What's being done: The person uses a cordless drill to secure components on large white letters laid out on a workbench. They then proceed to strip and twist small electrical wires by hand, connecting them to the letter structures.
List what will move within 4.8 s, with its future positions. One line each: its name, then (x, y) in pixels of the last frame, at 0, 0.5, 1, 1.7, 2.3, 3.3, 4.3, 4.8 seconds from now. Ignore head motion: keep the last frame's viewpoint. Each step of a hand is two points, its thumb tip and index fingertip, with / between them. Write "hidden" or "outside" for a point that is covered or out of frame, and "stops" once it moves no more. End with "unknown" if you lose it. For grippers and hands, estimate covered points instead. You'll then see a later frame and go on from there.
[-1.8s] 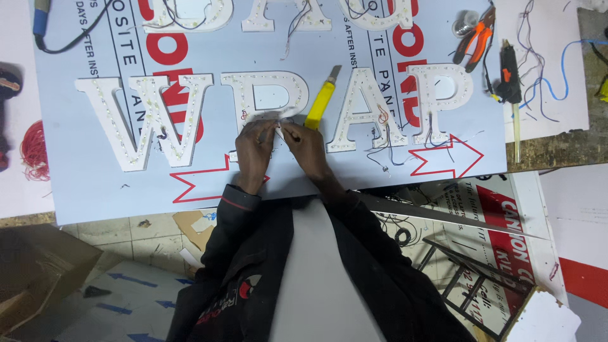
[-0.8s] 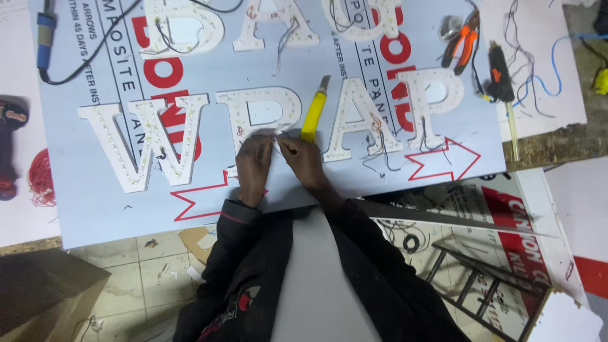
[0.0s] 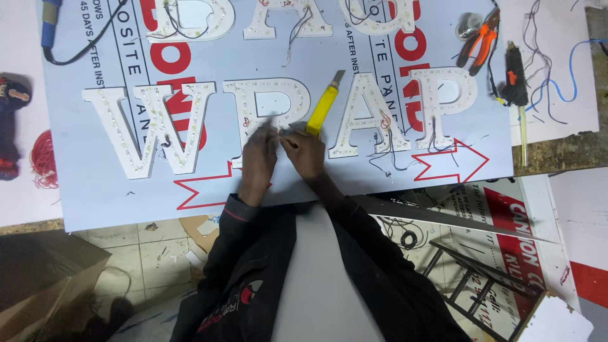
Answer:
left hand: (276, 136)/(278, 132) (284, 134)/(283, 133) (278, 135)/(279, 130) (270, 139)/(266, 122) (268, 131)/(271, 129) (288, 129)/(284, 132) (387, 170)/(389, 168) (389, 187)/(395, 182)
right hand: (281, 136)/(283, 139) (287, 131)/(285, 126) (277, 136)/(278, 132) (272, 132)/(273, 115) (276, 135)/(275, 131) (308, 153)/(304, 145) (407, 166)/(406, 166) (408, 183)/(399, 185)

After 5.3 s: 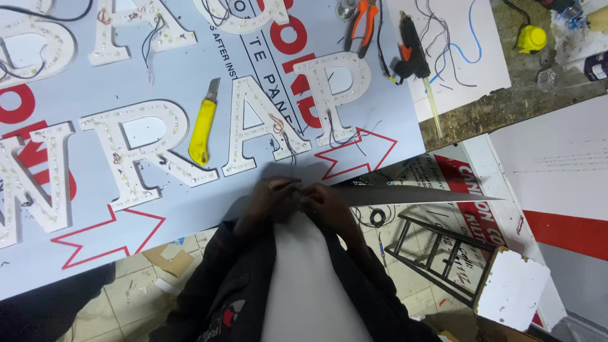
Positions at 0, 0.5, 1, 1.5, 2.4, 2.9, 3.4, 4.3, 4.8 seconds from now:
black and purple wire pair: (290, 158) (290, 159) (285, 155) (280, 141) (289, 139) (280, 137) (280, 141) (288, 135) (286, 136)
left hand: (301, 180)/(301, 179) (288, 161)/(293, 158) (283, 152)/(270, 140) (272, 139)/(265, 126) (271, 126)/(274, 122) (273, 130)/(269, 119) (279, 146)/(278, 145) (285, 133)/(284, 129) (281, 130)/(281, 130)
right hand: (299, 199)/(299, 192) (298, 179)/(300, 183) (295, 168)/(293, 164) (305, 190)/(303, 206) (290, 145)/(292, 146) (278, 149)/(276, 153) (279, 154)/(277, 163) (290, 143)/(289, 143) (284, 143)/(286, 141)

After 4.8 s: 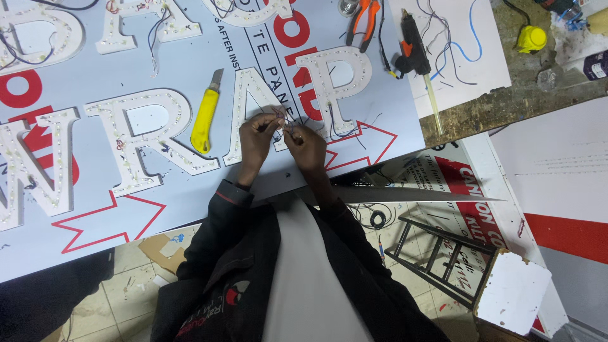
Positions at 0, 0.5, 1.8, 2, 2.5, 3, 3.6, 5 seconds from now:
left hand: (282, 117)/(282, 118) (281, 120)/(281, 118) (281, 125)/(282, 124) stops

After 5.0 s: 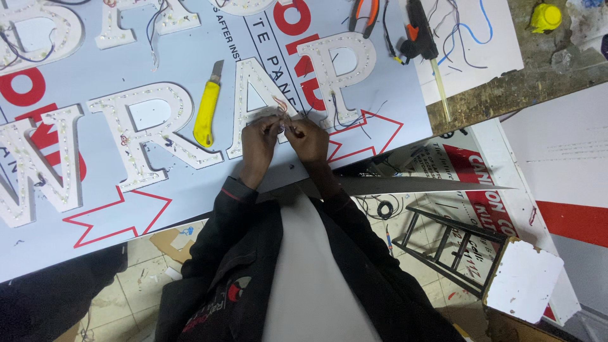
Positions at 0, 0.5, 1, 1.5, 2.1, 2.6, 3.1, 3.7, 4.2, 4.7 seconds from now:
left hand: (279, 119)/(283, 119) (287, 118)/(287, 117) (284, 119)/(285, 115) (287, 118)/(286, 117) (287, 122)/(290, 114) (286, 121)/(284, 106) (283, 123)/(282, 116) (283, 123)/(281, 117) (283, 121)/(285, 116) (275, 119)/(281, 111)
right hand: (285, 126)/(287, 123) (292, 124)/(291, 119) (284, 124)/(288, 122) (289, 127)/(289, 118) (279, 126)/(283, 102) (293, 116)/(296, 117) (281, 132)/(284, 126) (283, 119)/(283, 115) (283, 121)/(284, 117) (280, 122)/(279, 116)

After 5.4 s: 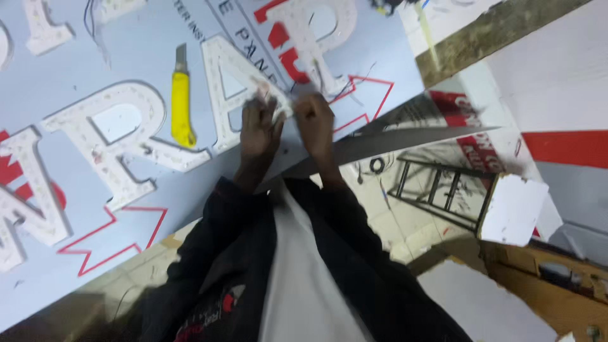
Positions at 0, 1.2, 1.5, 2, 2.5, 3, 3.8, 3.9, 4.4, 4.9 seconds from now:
black and purple wire pair: (326, 88) (344, 107) (349, 107) (354, 100) (358, 97) (328, 79) (324, 71) (324, 68) (324, 58) (324, 57)
left hand: (287, 113)/(276, 95) (336, 109)/(340, 100) (344, 98)/(348, 95) (352, 103)/(363, 101) (364, 102)/(372, 99) (341, 93)/(342, 85) (319, 81)/(320, 77) (317, 74)/(320, 71) (322, 65)/(325, 60) (324, 66)/(327, 59)
right hand: (296, 101)/(303, 104) (370, 107)/(366, 109) (373, 110)/(371, 111) (381, 111)/(371, 107) (357, 90)/(353, 83) (368, 93)/(367, 116) (338, 64)/(334, 67) (341, 58)/(334, 62) stops

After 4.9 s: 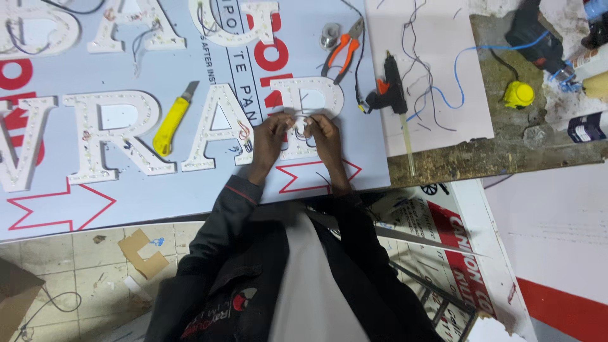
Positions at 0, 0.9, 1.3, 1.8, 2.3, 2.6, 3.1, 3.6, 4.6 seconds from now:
black and purple wire pair: (300, 118) (295, 129) (294, 130) (292, 132) (292, 137) (297, 136) (288, 132) (295, 132) (296, 133)
left hand: (289, 120)/(293, 116) (290, 125)/(293, 126) (288, 132)/(291, 131) (288, 138)/(291, 128) (291, 135)/(291, 133) (292, 135)/(293, 131) (288, 134)/(292, 130) (291, 138)/(299, 137) (286, 139)/(290, 125)
right hand: (309, 119)/(304, 121) (290, 132)/(297, 130) (288, 134)/(292, 122) (293, 134)/(292, 131) (294, 134)/(292, 132) (304, 132)/(297, 122) (289, 134)/(284, 128) (297, 135)/(290, 127) (299, 137)/(300, 132)

